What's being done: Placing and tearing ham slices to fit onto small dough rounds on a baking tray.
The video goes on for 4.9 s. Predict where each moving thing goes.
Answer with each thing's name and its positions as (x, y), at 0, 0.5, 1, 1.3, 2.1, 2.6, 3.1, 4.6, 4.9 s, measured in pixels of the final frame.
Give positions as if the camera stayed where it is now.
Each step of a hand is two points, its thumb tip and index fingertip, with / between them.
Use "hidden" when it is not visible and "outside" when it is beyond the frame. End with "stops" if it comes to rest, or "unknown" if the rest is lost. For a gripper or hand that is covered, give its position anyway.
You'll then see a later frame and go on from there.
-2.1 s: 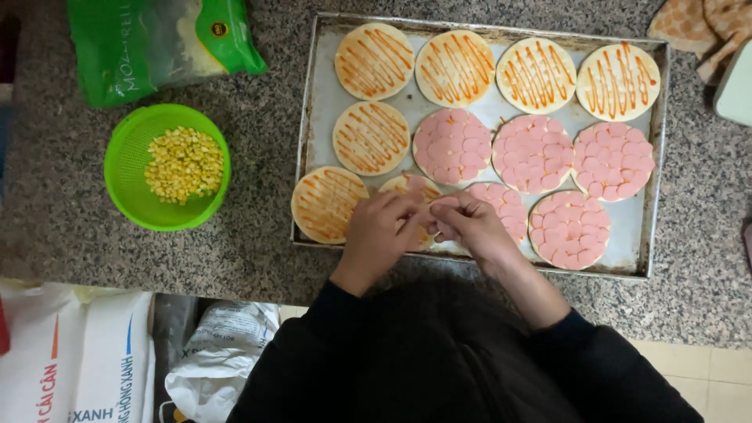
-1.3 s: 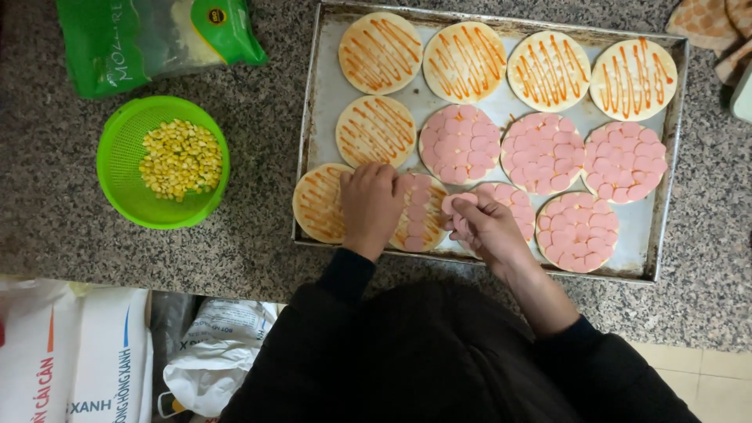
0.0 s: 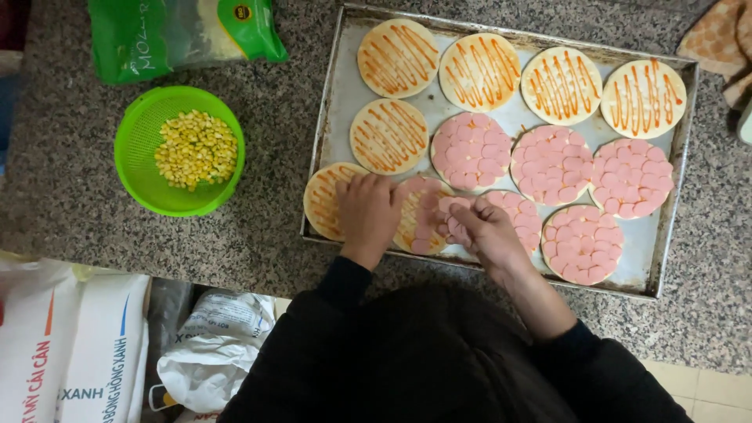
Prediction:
handful of pink ham slices: (452, 219) (446, 220) (445, 224) (445, 224) (434, 238) (441, 237) (438, 239) (444, 246) (442, 249)
left hand: (401, 190)/(390, 195) (429, 199)/(420, 194) (387, 201)/(384, 206) (393, 205)/(382, 207) (424, 224)/(417, 225) (393, 224)/(386, 225) (391, 218)/(379, 229) (397, 228)/(386, 231) (394, 234)/(390, 237)
right hand: (448, 203)/(447, 209) (449, 201)/(440, 206) (445, 208)/(441, 211) (444, 209)/(441, 212) (427, 215)/(423, 224) (437, 214)/(434, 224) (437, 219)/(431, 227) (441, 231)/(436, 226) (439, 231)/(433, 228)

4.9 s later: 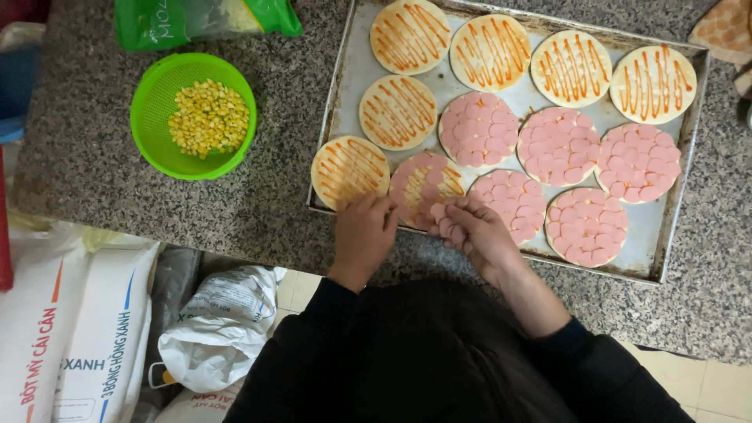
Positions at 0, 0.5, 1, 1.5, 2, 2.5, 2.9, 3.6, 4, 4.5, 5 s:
handful of pink ham slices: (447, 223) (446, 223) (459, 211) (466, 206) (460, 205) (449, 219) (470, 221) (468, 211) (467, 216) (477, 221) (469, 220)
left hand: (400, 206)/(395, 211) (438, 202)/(434, 205) (409, 179)/(401, 179) (421, 176)/(410, 176) (428, 170)/(415, 175) (433, 200)/(427, 199) (424, 193)/(416, 193) (445, 183)/(434, 186) (459, 213)/(450, 206) (410, 211)/(406, 215) (415, 206)/(401, 220)
right hand: (444, 205)/(439, 203) (443, 206)/(437, 201) (456, 197)/(451, 196) (465, 189)/(464, 192) (455, 192)/(451, 191) (440, 203)/(435, 206) (464, 192)/(458, 200) (478, 183)/(454, 171) (475, 182)/(452, 168) (485, 187)/(466, 200) (474, 192)/(461, 200)

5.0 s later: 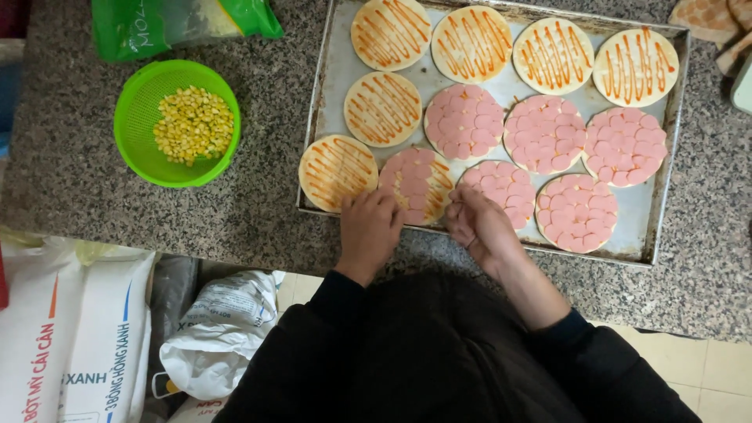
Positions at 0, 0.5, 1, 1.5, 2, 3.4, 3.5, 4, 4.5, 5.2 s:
handful of pink ham slices: (459, 215) (453, 212) (444, 218) (450, 210) (445, 209) (440, 199) (441, 199) (439, 206) (427, 209) (451, 204)
left hand: (404, 203)/(392, 218) (403, 202)/(400, 208) (439, 203)/(436, 196) (391, 191)/(387, 196) (402, 196)/(392, 204) (407, 177)/(404, 175) (405, 177)/(402, 173) (430, 186)/(422, 187) (408, 192)/(405, 192) (397, 185)/(389, 191)
right hand: (463, 187)/(450, 195) (459, 195)/(445, 188) (451, 197)/(438, 198) (451, 201)/(442, 194) (445, 199)/(444, 200) (444, 190)/(439, 188) (443, 191)/(438, 189) (438, 187)/(434, 193) (428, 188)/(426, 197) (450, 186)/(450, 192)

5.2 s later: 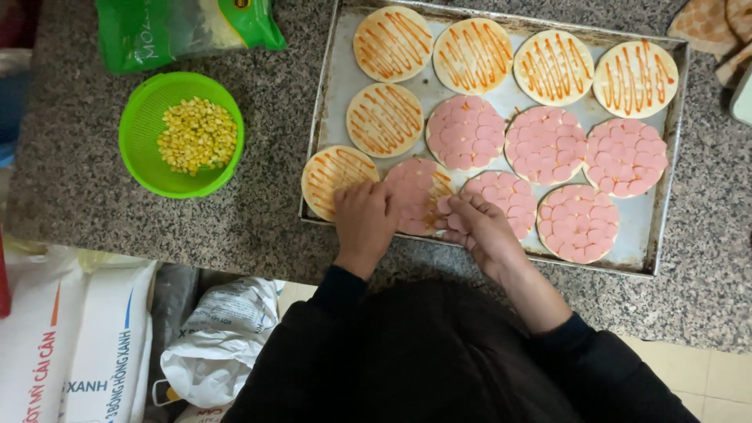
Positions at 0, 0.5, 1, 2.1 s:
handful of pink ham slices: (452, 214) (462, 216) (489, 213) hidden
left hand: (399, 196)/(391, 201) (452, 195)/(445, 192) (445, 172)/(436, 173) (616, 270)/(618, 274)
right hand: (451, 196)/(451, 202) (464, 192)/(459, 199) (490, 203)/(486, 192) outside

